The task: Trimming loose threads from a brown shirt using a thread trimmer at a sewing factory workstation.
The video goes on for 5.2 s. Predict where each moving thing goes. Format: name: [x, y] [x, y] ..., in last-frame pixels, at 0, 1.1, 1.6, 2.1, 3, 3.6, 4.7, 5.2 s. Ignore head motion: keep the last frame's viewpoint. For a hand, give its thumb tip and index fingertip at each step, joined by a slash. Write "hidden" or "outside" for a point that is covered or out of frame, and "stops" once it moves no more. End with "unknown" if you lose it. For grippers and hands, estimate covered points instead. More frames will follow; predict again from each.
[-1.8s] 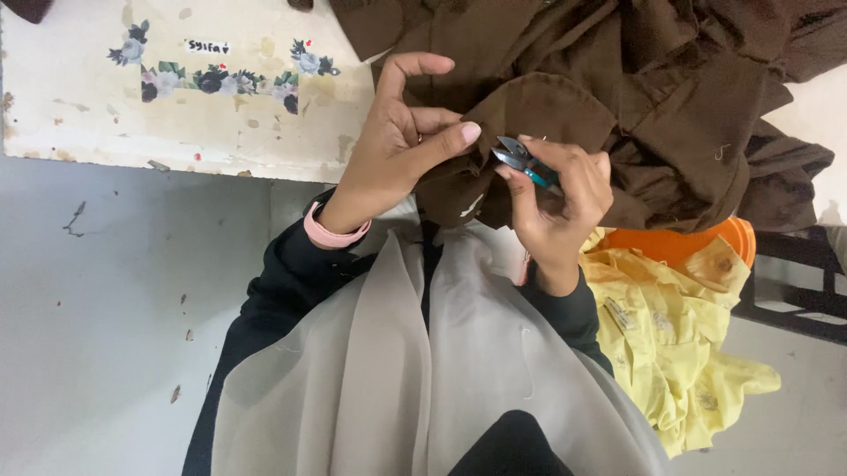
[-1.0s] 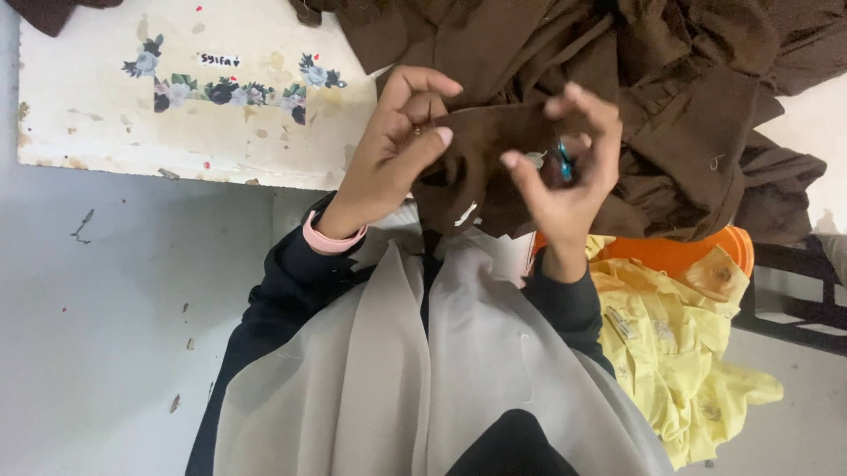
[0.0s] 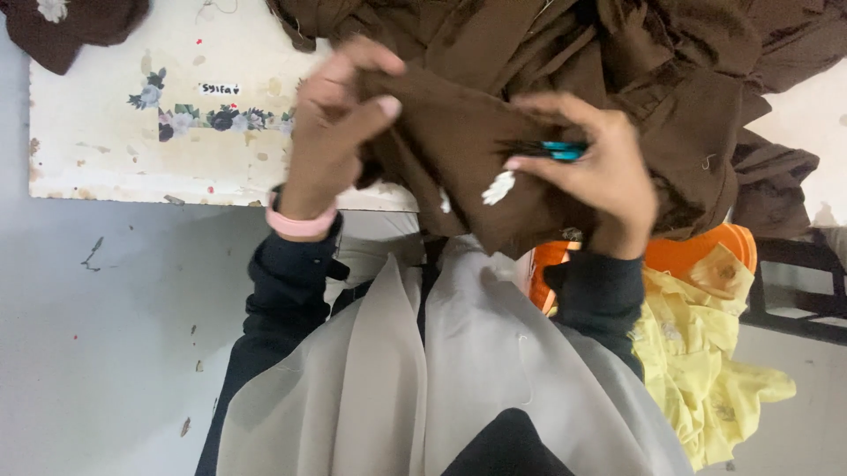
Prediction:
brown shirt with white flowers: [582, 126] [570, 134] [538, 89] [548, 94] [565, 103] [567, 100] [566, 103] [565, 112]
teal thread trimmer: [553, 149] [490, 113] hidden hidden [466, 136] [468, 138] [469, 150] [502, 147]
left hand: [396, 100]/[398, 69] [382, 114]/[376, 67] [391, 26]/outside [376, 72]/[348, 4] [426, 122]/[379, 67] [432, 127]/[391, 89] [434, 131]/[410, 108] [433, 140]/[431, 117]
right hand: [506, 169]/[514, 106] [456, 93]/[459, 75] unknown

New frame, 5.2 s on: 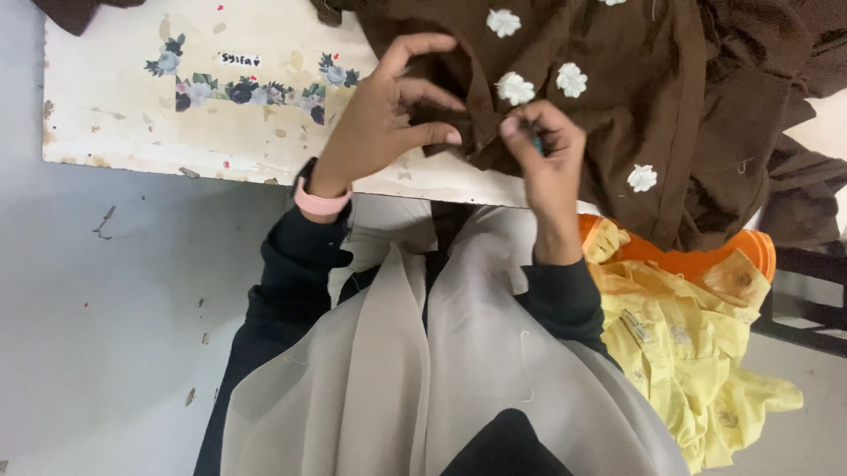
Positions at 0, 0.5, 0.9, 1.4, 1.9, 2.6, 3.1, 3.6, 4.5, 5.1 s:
brown shirt with white flowers: [609, 106] [613, 82] [638, 61] [631, 62] [634, 73] [631, 70] [633, 77] stops
teal thread trimmer: [535, 139] [616, 104] [628, 95] [609, 93] [550, 122] [583, 130] [556, 170] [556, 153] [537, 146] [567, 155]
left hand: [465, 128]/[463, 103] [452, 115]/[450, 99] [443, 80]/[410, 84] [451, 74]/[415, 94] [453, 84]/[444, 71] [463, 96]/[471, 66] [496, 133]/[503, 75] [484, 118]/[490, 54] [488, 135]/[489, 55] [493, 130]/[466, 34]
right hand: [500, 120]/[507, 131] [581, 88]/[584, 109] [597, 76]/[596, 105] [577, 77]/[581, 93] [538, 114]/[556, 95] [576, 120]/[562, 109] [529, 130]/[525, 138] [539, 147]/[561, 130] [535, 150]/[549, 134] [545, 148]/[575, 126]

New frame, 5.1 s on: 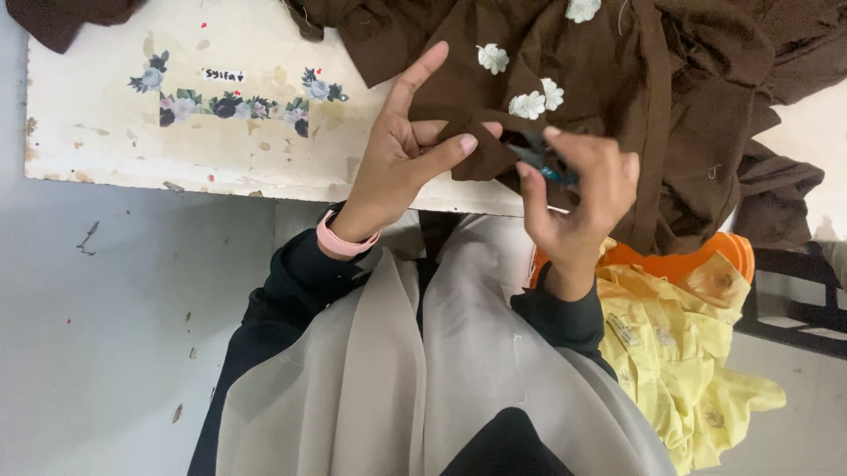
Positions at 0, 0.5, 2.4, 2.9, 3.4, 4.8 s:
brown shirt with white flowers: [602, 93] [601, 95] [574, 76] [531, 69] [548, 77] [554, 67]
teal thread trimmer: [543, 161] [516, 159] hidden hidden [547, 149] [491, 103]
left hand: [471, 139]/[443, 47] [468, 139]/[452, 58] [133, 14]/outside [174, 62]/[129, 42] unknown
right hand: [522, 155]/[549, 133] [509, 166]/[529, 149] [832, 164]/[845, 162] unknown

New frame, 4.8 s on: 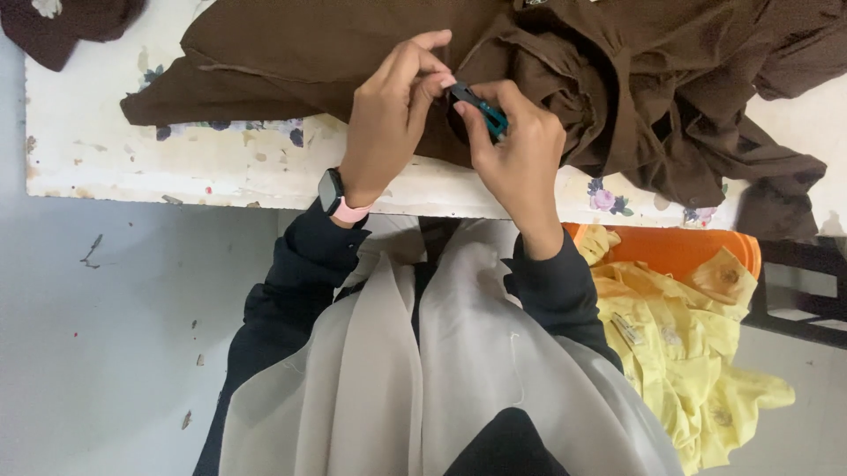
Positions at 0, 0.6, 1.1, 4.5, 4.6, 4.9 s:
brown shirt with white flowers: [543, 73] [550, 77] [542, 73] hidden [526, 69] [519, 58]
teal thread trimmer: [482, 110] [492, 119] [526, 159] hidden [600, 3] [557, 108]
left hand: [439, 72]/[441, 78] [440, 70]/[440, 78] [348, 52]/[354, 31] [367, 50]/[375, 40] [392, 71]/[400, 43] [443, 85]/[433, 60]
right hand: [464, 103]/[477, 105] [475, 110]/[487, 106] [508, 144]/[517, 147] unknown

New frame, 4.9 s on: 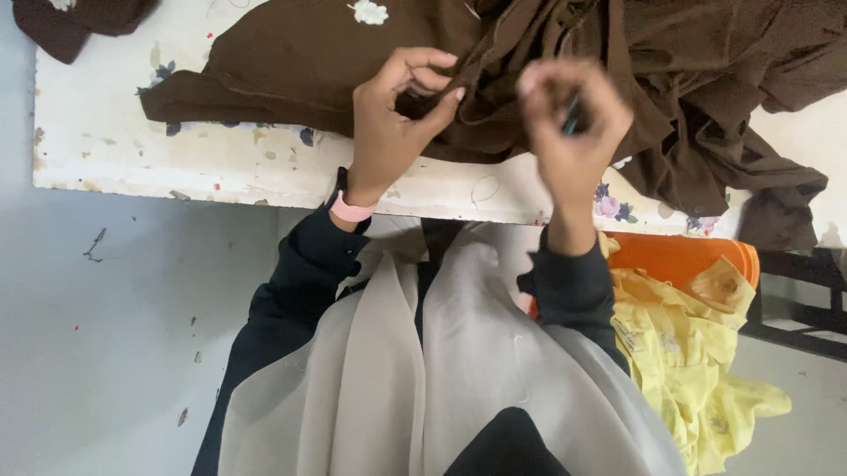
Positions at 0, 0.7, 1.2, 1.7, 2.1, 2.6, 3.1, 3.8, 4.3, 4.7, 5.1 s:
brown shirt with white flowers: [536, 66] [547, 76] [554, 72] [551, 63] [552, 75] [553, 82] [546, 80] [550, 83] stops
teal thread trimmer: [572, 116] [590, 153] [572, 139] [550, 130] [553, 142] [541, 153] [550, 149] [547, 151] [548, 152] [547, 150] [553, 159]
left hand: [459, 91]/[450, 66] [479, 111]/[449, 67] [484, 120]/[486, 119] [488, 119]/[480, 114] [485, 119]/[472, 113] [480, 128]/[470, 125] [470, 122]/[472, 130] [469, 125]/[477, 155] [466, 124]/[477, 155] [472, 131]/[479, 156] [474, 128]/[481, 155]
right hand: [536, 77]/[532, 77] [556, 130]/[555, 130] [519, 121]/[537, 95] [518, 116]/[523, 99] [520, 117]/[518, 112] [528, 148]/[515, 130] [537, 141]/[524, 130] [522, 142]/[549, 140] [528, 141]/[548, 147] [526, 139]/[549, 142] [525, 149]/[545, 152]

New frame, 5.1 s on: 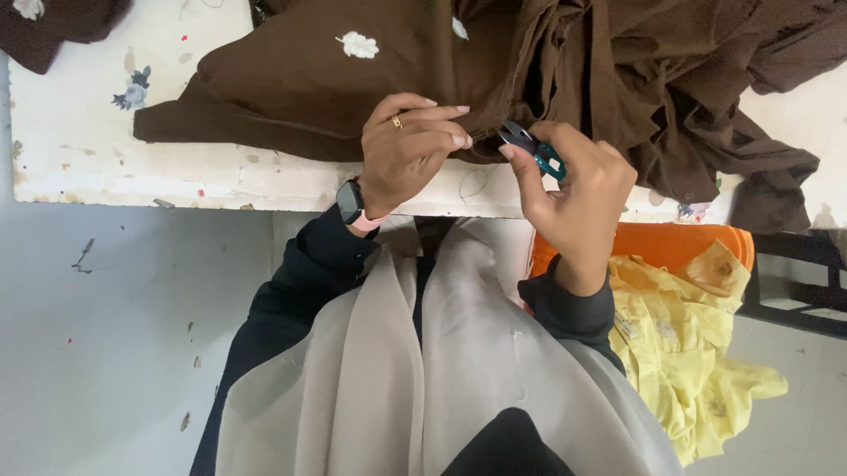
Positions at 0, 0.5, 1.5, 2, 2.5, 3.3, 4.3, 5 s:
brown shirt with white flowers: [533, 73] [532, 71] [527, 82] [520, 59] [514, 40] [516, 33] [531, 67] [536, 72]
teal thread trimmer: [536, 151] [534, 147] [587, 148] hidden hidden [461, 192] [453, 163] [467, 166]
left hand: [456, 121]/[464, 149] [460, 119]/[448, 124] [460, 104]/[446, 77] unknown
right hand: [506, 141]/[528, 143] [506, 137]/[523, 136] [587, 124]/[565, 119] unknown

